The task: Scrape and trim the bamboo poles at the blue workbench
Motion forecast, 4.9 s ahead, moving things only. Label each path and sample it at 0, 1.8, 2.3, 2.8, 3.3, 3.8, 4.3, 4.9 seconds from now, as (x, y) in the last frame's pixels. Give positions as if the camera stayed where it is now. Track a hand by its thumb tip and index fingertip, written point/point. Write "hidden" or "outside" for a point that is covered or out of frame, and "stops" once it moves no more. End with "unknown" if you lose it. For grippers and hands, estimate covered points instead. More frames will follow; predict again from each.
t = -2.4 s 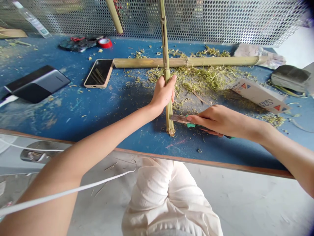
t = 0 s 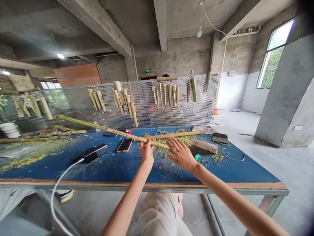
thin green bamboo pole: (117, 132) (169, 143) (170, 141) (170, 140) (174, 139) stops
thick pale bamboo pole: (171, 135) (171, 135) (171, 135) (171, 135) (171, 135) (169, 134) (163, 125) (179, 121)
left hand: (151, 136)/(148, 139) (156, 153)/(156, 150) (149, 145)/(149, 141) (147, 142)/(149, 142) (142, 138)/(143, 136) (148, 138)/(150, 137) (141, 128)/(140, 127) (168, 150)/(162, 154)
right hand: (169, 153)/(168, 140) (198, 128)/(206, 135) unknown

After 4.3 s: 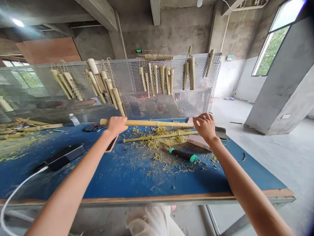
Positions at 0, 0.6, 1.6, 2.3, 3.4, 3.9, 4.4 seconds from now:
thick pale bamboo pole: (151, 123) (172, 122) (182, 139) (156, 150) (154, 152) (156, 153) (153, 155)
green and black utility knife: (182, 154) (182, 154) (182, 154) (186, 155) (172, 146) (171, 148) (170, 150)
left hand: (125, 125)/(124, 123) (157, 157)/(149, 162) (187, 180)/(184, 174) (166, 160)/(160, 157) (160, 152)/(157, 153) (162, 150)/(155, 158) (161, 147)/(158, 154)
right hand: (194, 119)/(191, 121) (184, 114)/(167, 116) (182, 125)/(171, 121) (177, 155)/(183, 152) (165, 146)/(168, 145) (163, 150)/(167, 147) (162, 151)/(167, 149)

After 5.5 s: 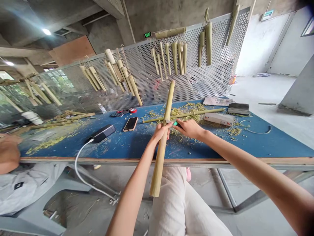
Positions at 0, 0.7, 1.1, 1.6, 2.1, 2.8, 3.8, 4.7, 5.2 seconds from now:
green and black utility knife: (181, 126) (180, 127) (181, 124) (189, 117) (186, 119) (185, 120) (183, 123) (184, 120) (182, 123)
left hand: (175, 121)/(169, 130) (173, 122)/(169, 130) (175, 121)/(171, 130) (163, 114)/(171, 125) (168, 120)/(169, 125) (162, 114)/(167, 125) (157, 114)/(166, 124) (164, 113)/(169, 118) (165, 116)/(172, 121)
right hand: (173, 126)/(178, 125) (172, 127)/(177, 125) (174, 124)/(179, 122) (182, 112)/(186, 118) (178, 117)/(183, 121) (177, 118)/(182, 121) (177, 121)/(180, 123) (177, 118)/(180, 119) (176, 121)/(178, 123)

